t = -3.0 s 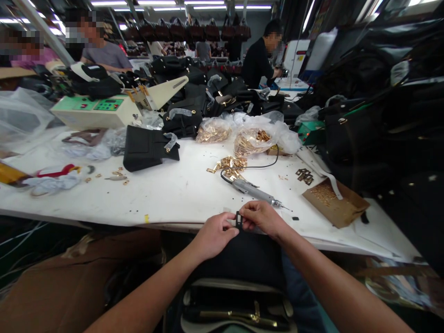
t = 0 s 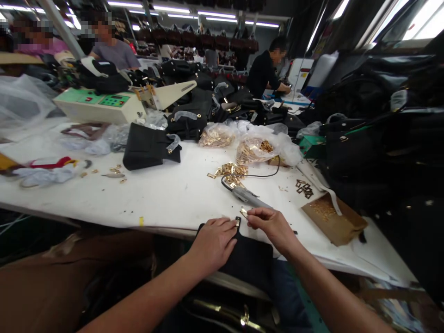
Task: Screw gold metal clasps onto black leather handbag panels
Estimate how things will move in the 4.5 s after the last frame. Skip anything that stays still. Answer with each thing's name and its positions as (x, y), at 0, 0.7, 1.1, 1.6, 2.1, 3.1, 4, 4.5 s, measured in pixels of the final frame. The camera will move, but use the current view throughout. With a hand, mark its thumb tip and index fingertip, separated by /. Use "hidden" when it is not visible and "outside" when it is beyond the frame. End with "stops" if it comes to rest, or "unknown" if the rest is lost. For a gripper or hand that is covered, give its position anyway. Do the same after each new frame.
black leather handbag: (243, 268) (238, 274) (238, 274) (240, 274) (239, 272) (238, 267) (243, 253) (246, 251)
grey corded electric screwdriver: (250, 198) (250, 198) (250, 198) (250, 198) (250, 198) (250, 198) (253, 192) (297, 165)
small gold clasp plate: (243, 212) (236, 219) (238, 220) (237, 222) (237, 225) (237, 221) stops
right hand: (248, 217)/(247, 214) (239, 218)/(233, 217) (239, 215)/(239, 212) (240, 219)/(235, 219) (240, 220)/(237, 219) (244, 218)/(240, 221) (260, 200)/(257, 195) (284, 158)/(284, 166)

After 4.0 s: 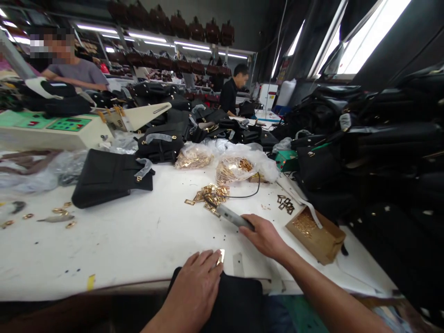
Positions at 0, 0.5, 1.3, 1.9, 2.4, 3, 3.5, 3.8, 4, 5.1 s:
black leather handbag: (229, 303) (233, 300) (229, 312) outside outside outside outside (222, 332) (223, 332) (231, 308)
grey corded electric screwdriver: (236, 219) (276, 187) (267, 196) (244, 227) (245, 227) (246, 229) (247, 218) (243, 218) (243, 219) (276, 195)
left hand: (216, 276)/(227, 266) (220, 276)/(227, 267) (223, 278)/(227, 268) (226, 280)/(228, 269) (226, 278)/(227, 270) (227, 279)/(228, 269) (228, 283)/(228, 267) (228, 283)/(227, 267) (228, 283)/(227, 269) (220, 282)/(227, 267)
right hand: (244, 228)/(240, 222) (262, 180)/(264, 187) (255, 190)/(256, 198) (233, 219)/(237, 228) (234, 220)/(238, 230) (234, 222)/(237, 231) (234, 214)/(237, 219) (227, 216)/(230, 222) (223, 220)/(227, 227) (261, 192)/(260, 199)

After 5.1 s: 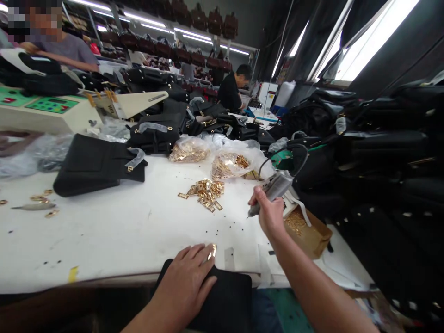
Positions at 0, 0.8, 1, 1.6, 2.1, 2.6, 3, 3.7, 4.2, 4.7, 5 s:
black leather handbag: (221, 301) (223, 301) (224, 311) (219, 327) stops
grey corded electric screwdriver: (272, 191) (283, 182) (279, 189) (246, 223) (246, 223) (247, 223) stops
left hand: (211, 275)/(219, 261) (209, 276)/(218, 259) (213, 276)/(218, 261) (221, 276)/(221, 263) (219, 272)/(220, 262) (217, 269)/(220, 261) (217, 270)/(221, 261) (217, 270)/(221, 262) (217, 270)/(221, 261) (218, 271)/(222, 262) (219, 274)/(221, 262)
right hand: (257, 189)/(255, 195) (271, 175)/(272, 184) (271, 180)/(270, 188) (237, 214)/(235, 221) (236, 214)/(235, 221) (237, 215)/(236, 223) (231, 220)/(232, 229) (229, 223)/(229, 231) (232, 223)/(232, 230) stops

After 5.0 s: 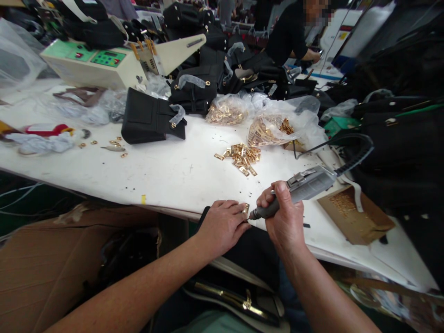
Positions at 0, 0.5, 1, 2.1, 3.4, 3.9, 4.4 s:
black leather handbag: (243, 263) (242, 262) (241, 262) (242, 263) (236, 251) (225, 250) (225, 250)
grey corded electric screwdriver: (295, 191) (294, 186) (281, 187) (286, 185) hidden (276, 196) (276, 196)
small gold clasp plate: (246, 211) (245, 211) (245, 210) (245, 210) hidden (236, 212) (236, 212)
left hand: (250, 226)/(253, 217) (248, 227)/(248, 200) (248, 227)/(249, 200) (248, 228)/(249, 206) (246, 214)/(237, 225) (132, 216)/(136, 224) (105, 203)/(111, 207)
right hand: (280, 182)/(275, 192) (274, 180)/(272, 186) (254, 186)/(255, 193) (262, 183)/(260, 190) unknown

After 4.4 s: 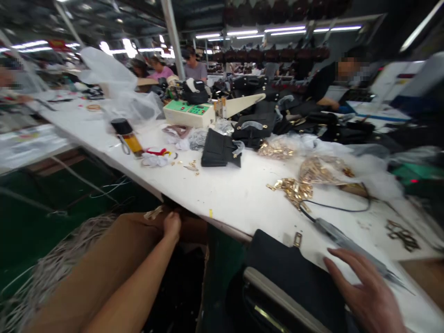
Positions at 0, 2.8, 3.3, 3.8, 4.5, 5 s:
black leather handbag: (221, 150) (221, 150) (218, 146) (230, 194) (322, 332) (329, 307)
left hand: (181, 206)/(183, 210) (228, 172)/(225, 165) (229, 155)/(239, 149) (226, 175)/(232, 165) (310, 282)/(302, 268) (349, 282)/(356, 259)

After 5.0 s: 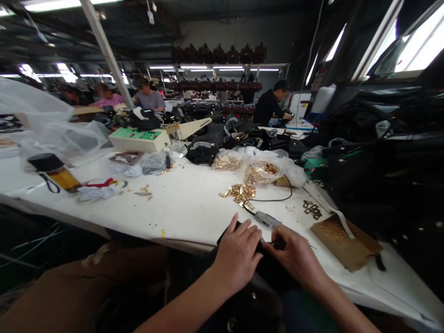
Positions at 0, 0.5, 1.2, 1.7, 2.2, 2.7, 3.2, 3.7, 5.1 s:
black leather handbag: (253, 282) (249, 267) (243, 271) (233, 268) (230, 252) (230, 262) (246, 286) (246, 297) (237, 284)
small gold clasp plate: hidden hidden hidden hidden (239, 200) (242, 220) (258, 230) (253, 244) (245, 232)
left hand: (263, 255)/(265, 235) (272, 252)/(269, 250) (263, 255)/(261, 255) (253, 253)/(245, 265) (243, 242)/(246, 241) (241, 245)/(244, 244) (249, 249)/(250, 249) (248, 248)/(247, 252) (242, 236)/(245, 234)
right hand: (265, 242)/(275, 246) (270, 258)/(277, 259) (294, 247)/(296, 260) (244, 206)/(242, 204) (239, 202)/(240, 204) (243, 223)/(244, 220) (262, 238)/(259, 230) (259, 245)/(256, 235) (249, 234)/(244, 233)

